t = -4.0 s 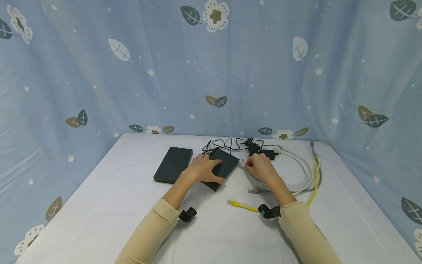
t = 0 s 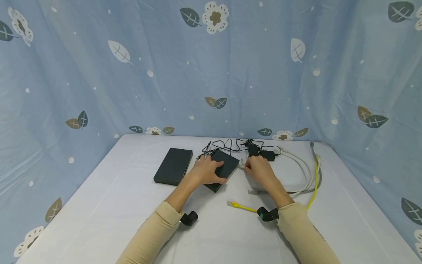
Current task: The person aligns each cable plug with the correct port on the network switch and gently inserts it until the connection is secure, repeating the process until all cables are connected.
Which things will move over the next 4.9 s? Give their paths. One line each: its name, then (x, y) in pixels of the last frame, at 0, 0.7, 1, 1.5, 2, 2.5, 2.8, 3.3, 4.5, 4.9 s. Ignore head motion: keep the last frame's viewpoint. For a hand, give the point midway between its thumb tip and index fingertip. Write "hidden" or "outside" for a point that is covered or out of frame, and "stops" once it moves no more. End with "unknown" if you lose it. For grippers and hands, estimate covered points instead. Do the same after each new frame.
right hand: (244, 170) (243, 170) (244, 169) (243, 169) (243, 169) (244, 174) (245, 176) (248, 181) (243, 174) (245, 170)

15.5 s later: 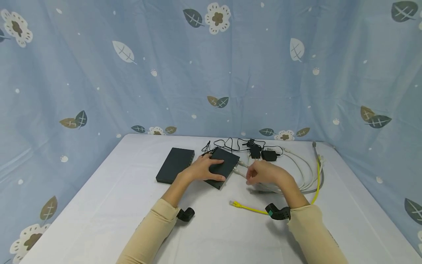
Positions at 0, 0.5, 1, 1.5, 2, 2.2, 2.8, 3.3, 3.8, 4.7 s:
white ethernet cable: (274, 191) (274, 191) (274, 191) (276, 192) (282, 190) (283, 190) (282, 195) (285, 201) (305, 203) (284, 192)
right hand: (247, 184) (249, 181) (251, 177) (253, 180) (257, 179) (259, 180) (265, 191) (255, 179) (253, 177) (251, 159)

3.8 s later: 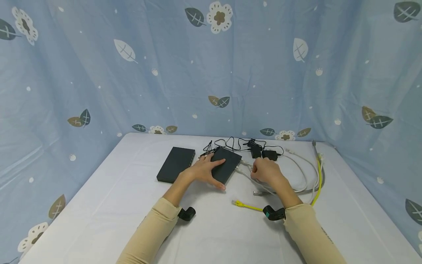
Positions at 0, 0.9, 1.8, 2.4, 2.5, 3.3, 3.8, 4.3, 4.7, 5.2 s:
white ethernet cable: (306, 203) (285, 192) (285, 188) (279, 193) (279, 193) (305, 202) stops
right hand: (253, 177) (252, 159) (245, 156) (243, 165) (243, 167) (242, 175) (243, 179) (242, 180) stops

